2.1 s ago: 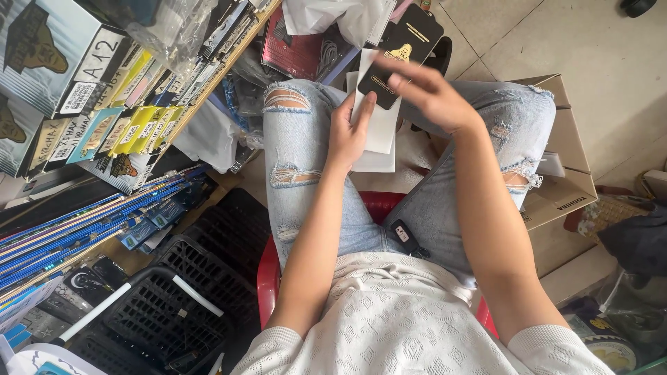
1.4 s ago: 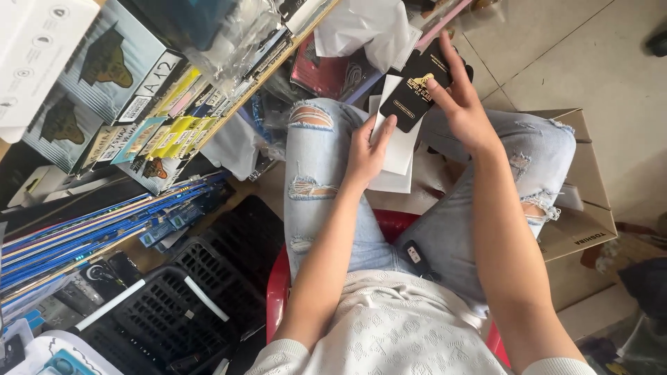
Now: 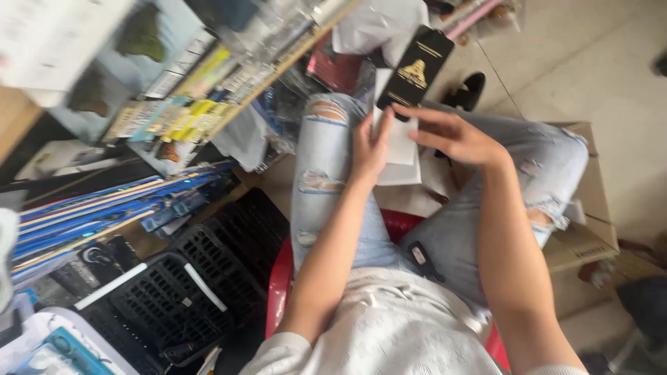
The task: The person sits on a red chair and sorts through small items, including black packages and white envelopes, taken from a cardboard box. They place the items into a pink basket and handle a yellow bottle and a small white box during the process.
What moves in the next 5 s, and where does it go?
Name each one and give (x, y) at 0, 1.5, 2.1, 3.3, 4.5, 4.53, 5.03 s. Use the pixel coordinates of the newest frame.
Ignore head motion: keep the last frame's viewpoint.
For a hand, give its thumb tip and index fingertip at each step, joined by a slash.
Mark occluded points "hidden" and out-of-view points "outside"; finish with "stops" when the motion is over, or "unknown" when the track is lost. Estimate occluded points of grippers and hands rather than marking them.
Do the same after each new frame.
black screen protector with gold logo: (415, 72) (437, 88) (411, 66) (482, 61) (430, 98) (430, 100) hidden
white paper sleeve: (399, 130) (411, 141) (393, 125) (412, 146) (409, 148) (410, 148) (429, 132)
white paper sleeve: (399, 174) (404, 187) (397, 169) (394, 103) (391, 104) (392, 104) (401, 104)
left hand: (392, 110)/(398, 107) (408, 116)/(416, 125) (386, 105)/(394, 102) (408, 120)/(415, 122) (407, 120)/(411, 129) (407, 119)/(409, 131) (416, 122)/(418, 126)
right hand: (411, 133)/(397, 108) (426, 102)/(418, 83) (408, 125)/(395, 113) (490, 66)/(486, 67) (434, 102)/(440, 70) (433, 103)/(436, 75) (439, 111)/(437, 93)

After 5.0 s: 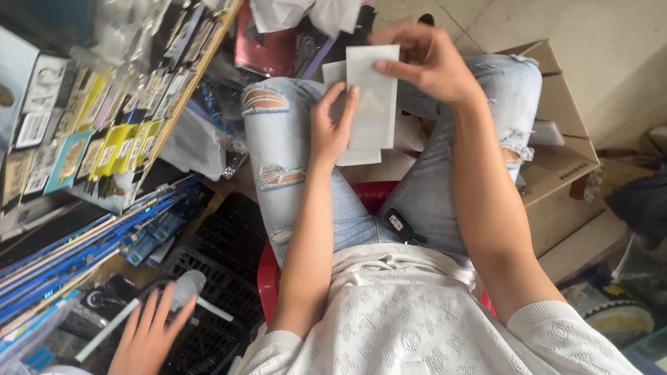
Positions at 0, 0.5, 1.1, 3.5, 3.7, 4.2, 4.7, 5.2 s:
black screen protector with gold logo: hidden hidden hidden hidden (446, 11) (389, 43) (384, 42) (378, 43)
white paper sleeve: (372, 97) (472, 122) (531, 138) hidden hidden hidden hidden hidden
white paper sleeve: (335, 75) (371, 113) (367, 117) (395, 90) (371, 104) (365, 113) (363, 116) (359, 114)
left hand: (354, 90)/(361, 94) (361, 87)/(374, 84) (361, 92)/(375, 93) (391, 87)/(385, 66) (360, 97)/(361, 95) (357, 86)/(353, 106) (350, 87)/(356, 104) (345, 88)/(352, 106)

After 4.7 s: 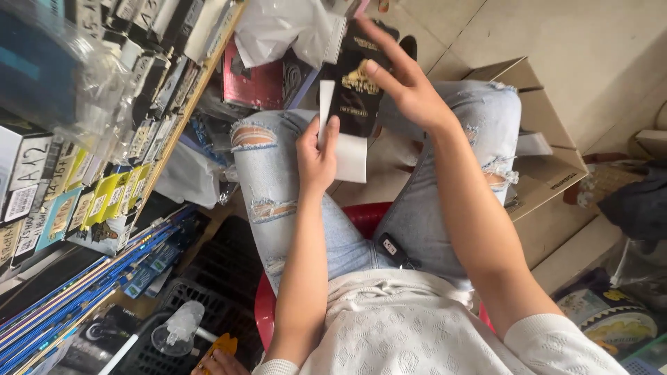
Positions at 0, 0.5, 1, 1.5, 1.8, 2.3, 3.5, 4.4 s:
black screen protector with gold logo: (362, 78) (356, 78) (327, 70) (322, 71) (325, 70) (341, 70) (345, 75) (353, 82)
white paper sleeve: (347, 146) (343, 144) (330, 141) (329, 142) (331, 140) (337, 143) (339, 145) (342, 146)
left hand: (332, 119)/(340, 134) (328, 120)/(336, 136) (307, 112)/(321, 119) (305, 117)/(317, 118) (309, 117)/(321, 124) (318, 116)/(330, 120) (323, 118)/(334, 120) (327, 120)/(334, 137)
right hand: (363, 70)/(352, 34) (363, 73)/(355, 33) (340, 130)/(325, 128) (342, 122)/(320, 104) (351, 103)/(335, 90) (341, 130)/(321, 108) (344, 127)/(323, 101) (358, 83)/(354, 46)

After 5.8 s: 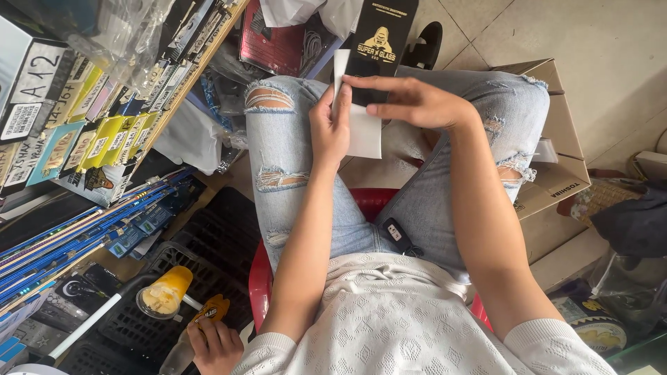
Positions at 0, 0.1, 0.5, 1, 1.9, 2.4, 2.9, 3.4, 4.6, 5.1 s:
black screen protector with gold logo: (378, 44) (382, 50) (378, 51) (368, 41) (365, 42) (380, 48) (397, 57) (394, 58) (402, 42) (393, 62)
white paper sleeve: (361, 118) (362, 121) (360, 121) (358, 117) (355, 115) (360, 119) (367, 124) (370, 127) (372, 121) (374, 123)
left hand: (346, 89)/(352, 74) (350, 89)/(353, 98) (347, 90)/(357, 102) (340, 89)/(347, 83) (339, 87)/(349, 91) (350, 91)/(357, 96) (362, 96)/(361, 112) (358, 94)/(366, 108) (362, 97)/(373, 100) (366, 99)/(375, 101)
right hand: (370, 108)/(346, 84) (376, 86)/(359, 60) (373, 85)/(363, 41) (377, 74)/(365, 56) (374, 96)/(360, 80) (371, 103)/(354, 66) (412, 34)/outside (397, 55)/(392, 48) (409, 43)/(403, 32) (397, 56)/(414, 8)

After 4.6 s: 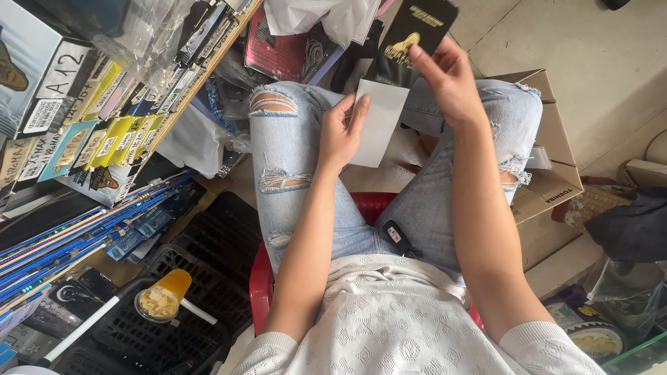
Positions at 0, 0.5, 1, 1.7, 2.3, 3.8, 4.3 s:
black screen protector with gold logo: (406, 48) (398, 67) hidden hidden hidden hidden hidden
white paper sleeve: (376, 123) (378, 125) (368, 125) (592, 115) (537, 157) hidden hidden
stack of white sleeves: (539, 158) (539, 158) (539, 158) (539, 158) (539, 158) (525, 162) (566, 151)
left hand: (367, 100)/(377, 103) (371, 102)/(380, 104) (359, 97)/(365, 106) (363, 97)/(376, 101) (367, 100)/(376, 109) (365, 109)/(376, 119) (374, 111)/(384, 118)
right hand: (413, 48)/(407, 38) (402, 60)/(419, 16) (382, 103)/(373, 86) (660, 125)/outside (549, 174)/(551, 167) (508, 171)/(528, 164) (552, 164)/(552, 156)

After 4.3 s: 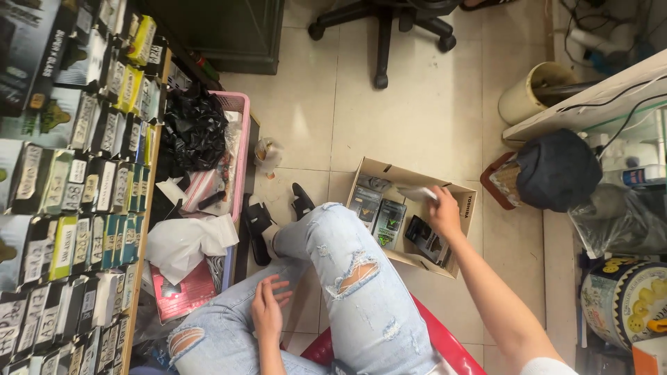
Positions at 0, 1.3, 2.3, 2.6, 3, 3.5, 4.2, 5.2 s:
stack of white sleeves: (418, 194) (273, 334) (262, 315) (249, 323) (232, 344) (189, 362) (192, 369) (238, 356)
small printed carton: (426, 240) (426, 240) (439, 234) (410, 225) (324, 307) (275, 339) (268, 344) (267, 340)
left hand: (264, 283)/(280, 277) (257, 311)/(303, 281) (238, 296)/(243, 276) (225, 299)/(249, 275) (218, 315)/(238, 285) (165, 350)/(196, 306) (194, 364)/(180, 329) (296, 370)/(247, 285)
right hand: (430, 199)/(425, 194) (357, 200)/(354, 196) (443, 230)/(446, 218) (431, 214)/(437, 200) (326, 275)/(319, 266) (265, 305)/(249, 299) (258, 305)/(243, 301) (267, 290)/(256, 282)

